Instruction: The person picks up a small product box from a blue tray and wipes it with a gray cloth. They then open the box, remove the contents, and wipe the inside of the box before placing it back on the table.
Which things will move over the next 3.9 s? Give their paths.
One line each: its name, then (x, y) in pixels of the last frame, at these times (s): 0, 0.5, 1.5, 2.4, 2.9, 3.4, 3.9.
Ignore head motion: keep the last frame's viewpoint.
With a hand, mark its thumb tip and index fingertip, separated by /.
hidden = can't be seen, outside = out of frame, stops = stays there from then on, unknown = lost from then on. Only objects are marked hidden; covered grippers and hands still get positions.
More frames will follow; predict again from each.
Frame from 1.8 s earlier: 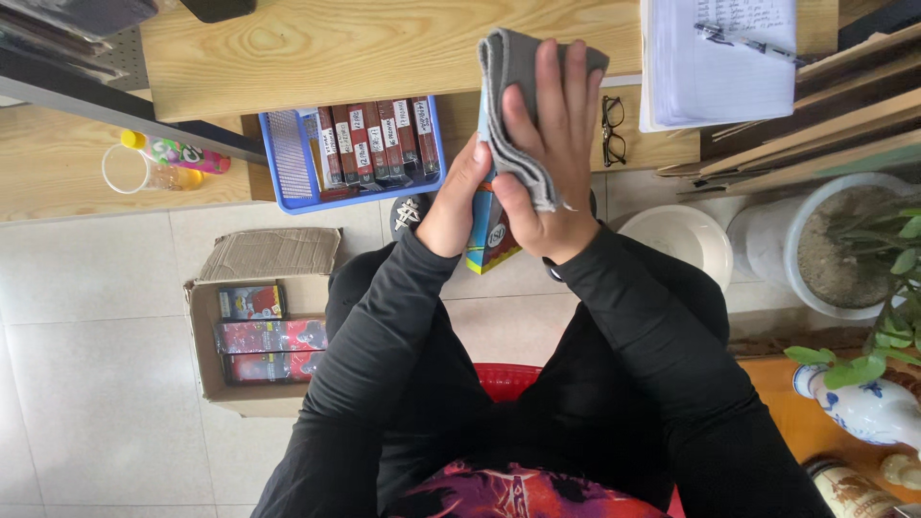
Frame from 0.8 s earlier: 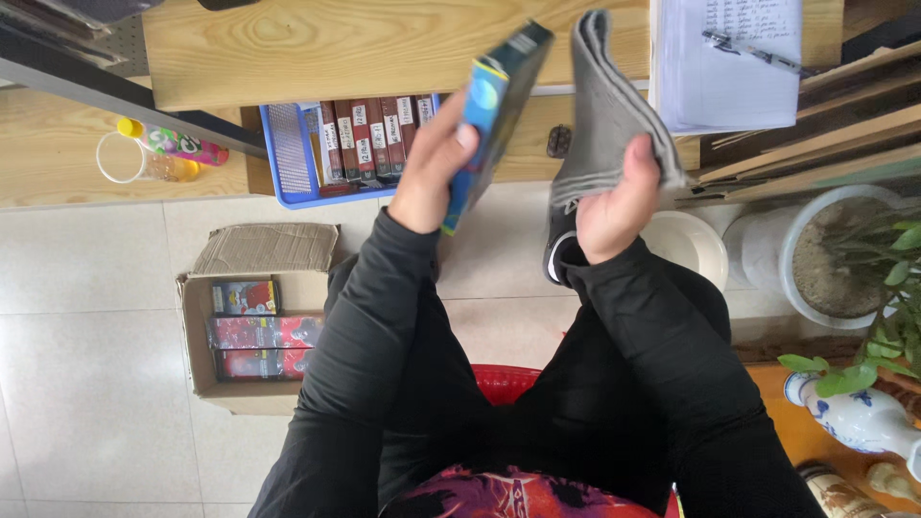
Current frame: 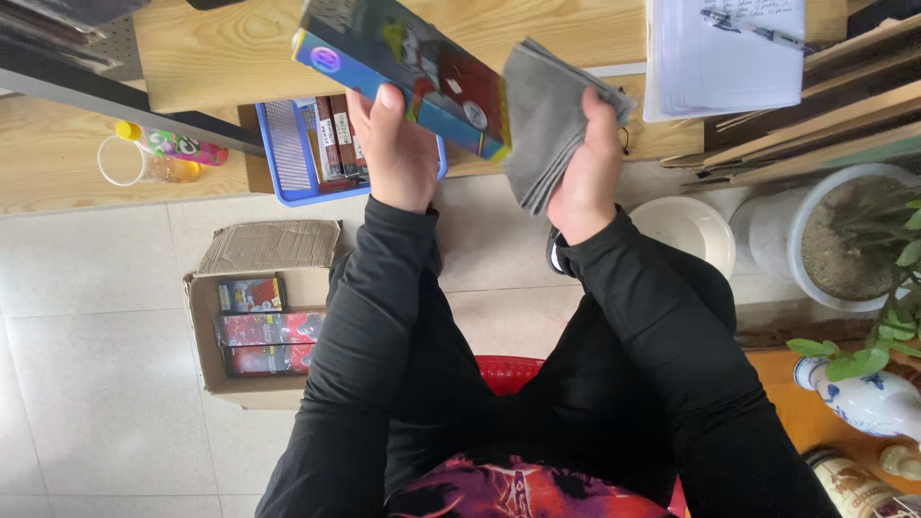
blue printed product box: (406, 75) (381, 81) (307, 74) (352, 75) (374, 74) (464, 80) (481, 93)
folded gray cloth: (551, 119) (537, 136) (568, 65) (576, 26) (562, 26) (551, 30) (551, 30)
left hand: (405, 104)/(379, 45) (466, 120)/(439, 124) (338, 87)/(295, 73) (340, 106)/(365, 51) (333, 100)/(385, 49) (460, 133)/(462, 83) (522, 161)/(451, 55)
right hand: (596, 98)/(560, 84) (586, 110)/(532, 85) (630, 49)/(583, 43) (590, 30)/(602, 42) (561, 55)/(569, 21) (527, 67)/(527, 14) (527, 115)/(518, 60)

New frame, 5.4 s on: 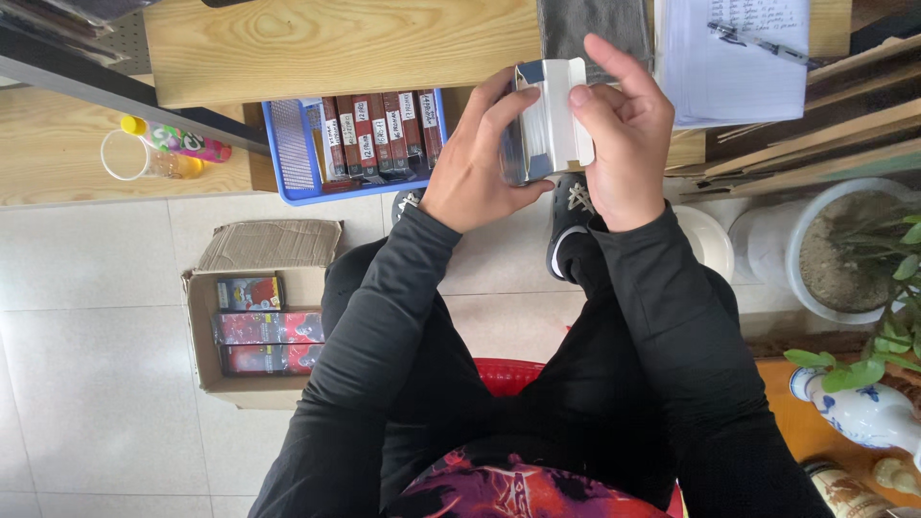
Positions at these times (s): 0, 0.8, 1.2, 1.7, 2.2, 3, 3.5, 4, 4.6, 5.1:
blue printed product box: (540, 121) (480, 88) (481, 79) (543, 63) (517, 57) (521, 58) (409, 40) (354, 16) (359, 31) (346, 46)
stack of sleeved screen protectors: hidden (478, 90) (480, 79) (575, 25) hidden hidden (583, 54) (626, 29) (546, 79) (488, 50)
left hand: (549, 193)/(531, 99) (526, 126)/(437, 40) (500, 134)/(426, 44) (464, 96)/(441, 69) (439, 106)/(418, 72) (487, 55)/(452, 44) (339, 28)/(347, 26) (355, 82)/(355, 78) (351, 76)/(311, 89) (521, 98)/(452, 23)
right hand: (575, 99)/(586, 52) (525, 141)/(522, 146) (514, 129)/(536, 123) (600, 82)/(627, 75) (626, 65)/(653, 53) (626, 57)/(586, 48) (599, 61)/(604, 45) (668, 37)/(674, 26) (575, 71)/(588, 60) (501, 94)/(515, 47)

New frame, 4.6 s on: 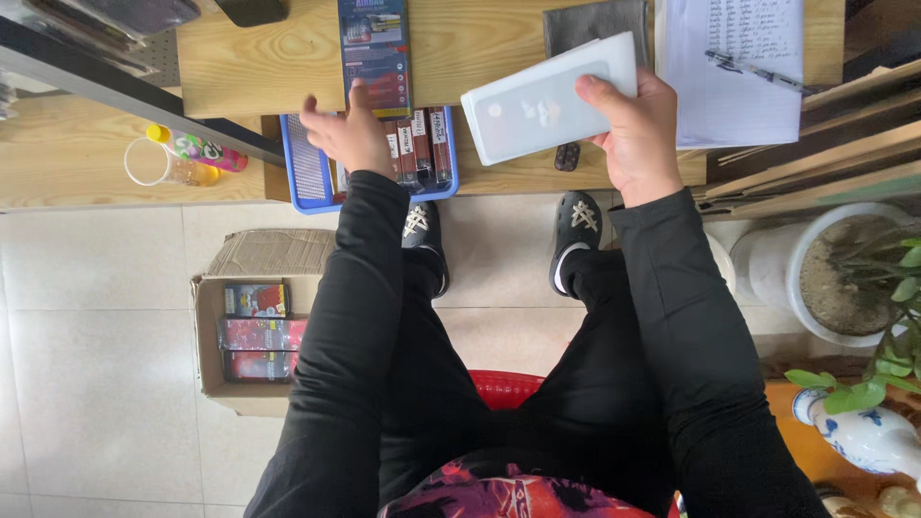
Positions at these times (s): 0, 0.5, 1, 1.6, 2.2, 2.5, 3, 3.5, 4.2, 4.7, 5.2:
stack of sleeved screen protectors: (550, 99) (486, 73) (468, 45) (475, 56) (473, 62) (470, 60) (468, 57) (453, 50) (466, 35) stops
white translucent sleeve: hidden hidden hidden hidden hidden hidden hidden (501, 60) (484, 144) (482, 133) (557, 226)
tempered glass screen protector: hidden hidden hidden hidden hidden hidden hidden hidden (484, 151) (482, 89) (577, 164)
left hand: (366, 93)/(328, 104) (526, 117)/(463, 47) (493, 94)/(443, 22) (464, 81)/(456, 46) (467, 93)/(453, 60) (466, 95)/(445, 55) (472, 86)/(442, 45) (465, 83)/(442, 57) (436, 113)/(519, 109) (438, 100)/(523, 118) (522, 174)/(617, 208)
right hand: (577, 93)/(590, 84) (507, 112)/(521, 69) (506, 66)/(502, 47) (500, 79)/(494, 65) (500, 80)/(499, 60) (505, 95)/(518, 59) (484, 110)/(506, 98) (523, 103)/(527, 116) (490, 198)/(487, 216) (514, 179)/(512, 186) (648, 141)/(572, 96)

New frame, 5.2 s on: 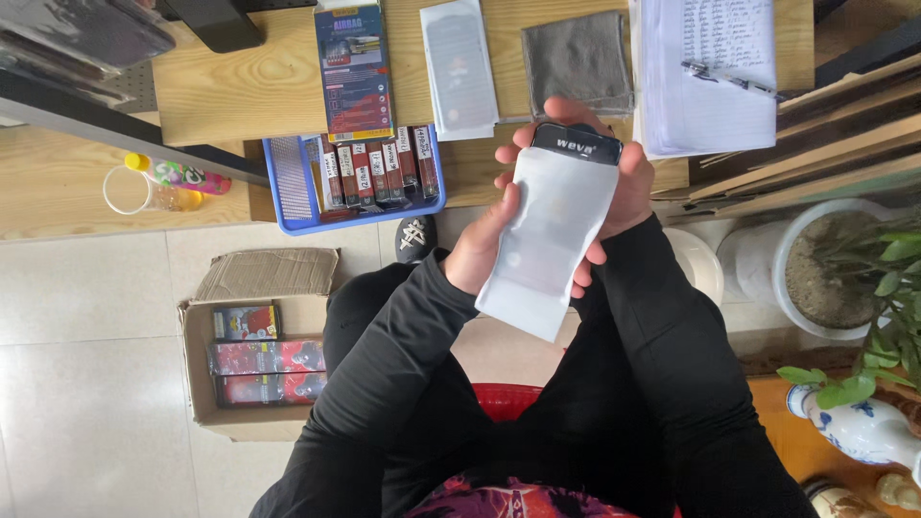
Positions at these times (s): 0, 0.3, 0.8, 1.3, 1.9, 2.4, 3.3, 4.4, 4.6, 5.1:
white translucent sleeve: (547, 242) (563, 267) (530, 289) (494, 122) (471, 110) (383, 90) (407, 92) (475, 124) (453, 110) (460, 91)
tempered glass screen protector: (564, 180) (629, 121) (539, 192) (505, 203) (487, 191) (431, 160) (450, 163) (497, 195) (484, 184) (479, 169)
left hand: (510, 192)/(605, 220) (543, 224)/(615, 257) (495, 173)/(584, 201) (471, 157)/(546, 169) (450, 147)/(492, 136) (379, 119)/(453, 103) (402, 122)/(477, 115) (470, 144)/(520, 139) (456, 139)/(509, 143) (439, 123)/(481, 116)
right hand: (634, 155)/(555, 113) (715, 65)/(650, 27) (590, 120)/(539, 104) (563, 142)/(543, 90) (512, 234)/(479, 162) (458, 319)/(413, 264) (466, 309)/(424, 246) (515, 199)/(494, 118) (520, 185)/(512, 103) (540, 153)/(506, 88)

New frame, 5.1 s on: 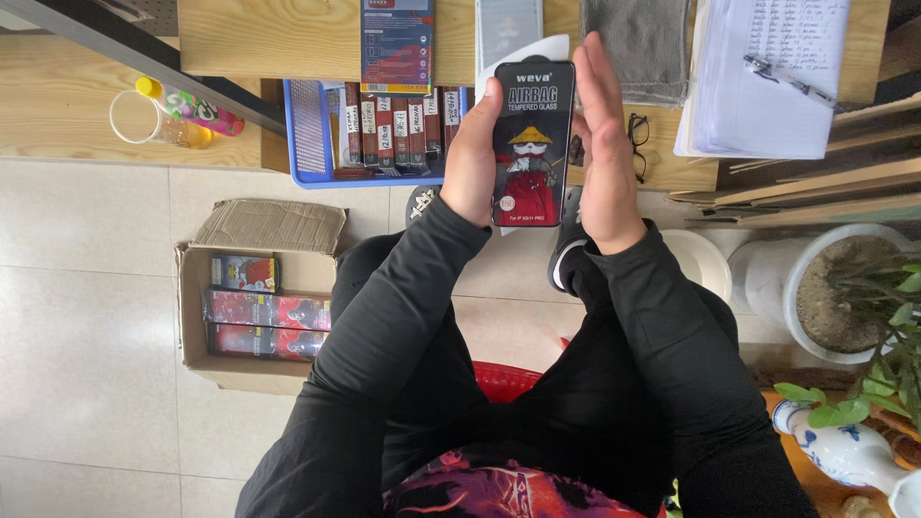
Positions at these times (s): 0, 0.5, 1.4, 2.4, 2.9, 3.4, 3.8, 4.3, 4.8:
white translucent sleeve: (521, 55) (447, 30) (458, 150) (465, 148) (485, 122) (546, 149) (561, 122) (555, 119) (511, 119)
tempered glass screen protector: (531, 142) (503, 102) (474, 90) (485, 94) (516, 122) (560, 179) (570, 145) (571, 150) (642, 143)
left hand: (494, 87)/(537, 86) (452, 46)/(504, 49) (400, 43)/(484, 27) (428, 50)/(488, 36) (505, 77)/(526, 60) (586, 185)/(591, 94) (597, 186)/(565, 60) (565, 152)/(563, 67) (512, 103)/(539, 93)
right hand: (610, 132)/(576, 57) (564, 176)/(552, 88) (531, 238)/(509, 166) (524, 261)/(499, 186) (539, 261)/(499, 189) (615, 194)/(570, 125) (596, 151)/(619, 71) (601, 126)/(596, 76) (725, 111)/(630, 64)

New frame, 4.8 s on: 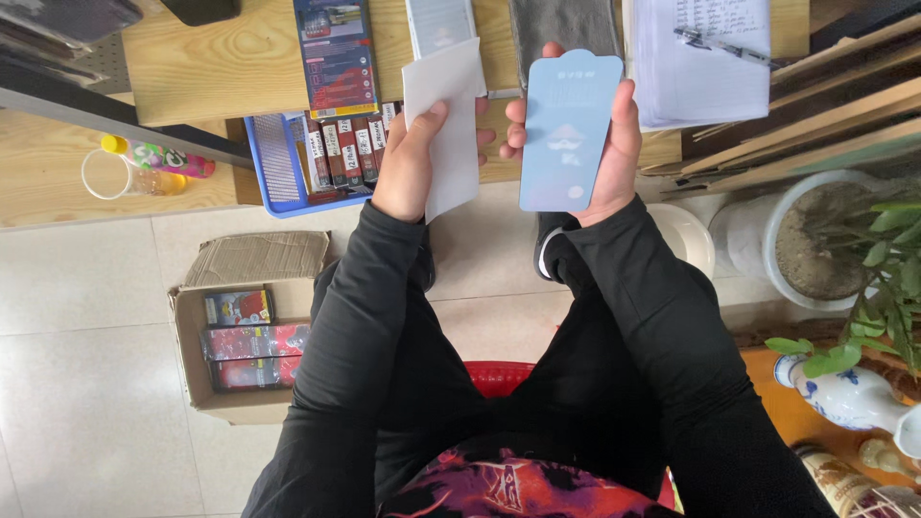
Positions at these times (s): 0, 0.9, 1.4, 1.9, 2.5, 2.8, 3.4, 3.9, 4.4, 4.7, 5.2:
white translucent sleeve: (446, 127) (454, 132) (457, 125) (460, 115) (486, 119) (491, 132) (508, 192) (499, 166) (493, 164) (464, 129) (462, 122)
tempered glass screen protector: (567, 131) (562, 127) (555, 129) (548, 130) (612, 78) (592, 84) (546, 111) (499, 169) (492, 172) (466, 139) (463, 130)
left hand: (441, 112)/(470, 97) (439, 103)/(484, 99) (443, 103)/(466, 110) (455, 103)/(437, 140) (488, 131)/(486, 126) (499, 139)/(504, 124) (520, 171)/(524, 169) (506, 141)/(504, 129) (499, 133)/(496, 128) (449, 97)/(451, 95) (430, 95)/(427, 133)
right hand: (631, 91)/(545, 59) (626, 93)/(550, 62) (610, 95)/(540, 67) (588, 105)/(544, 71) (690, 59)/(671, 29) (650, 61)/(646, 43) (583, 95)/(585, 50) (532, 137)/(526, 116) (511, 148)/(509, 117) (469, 209)/(464, 200) (457, 215)/(441, 211)

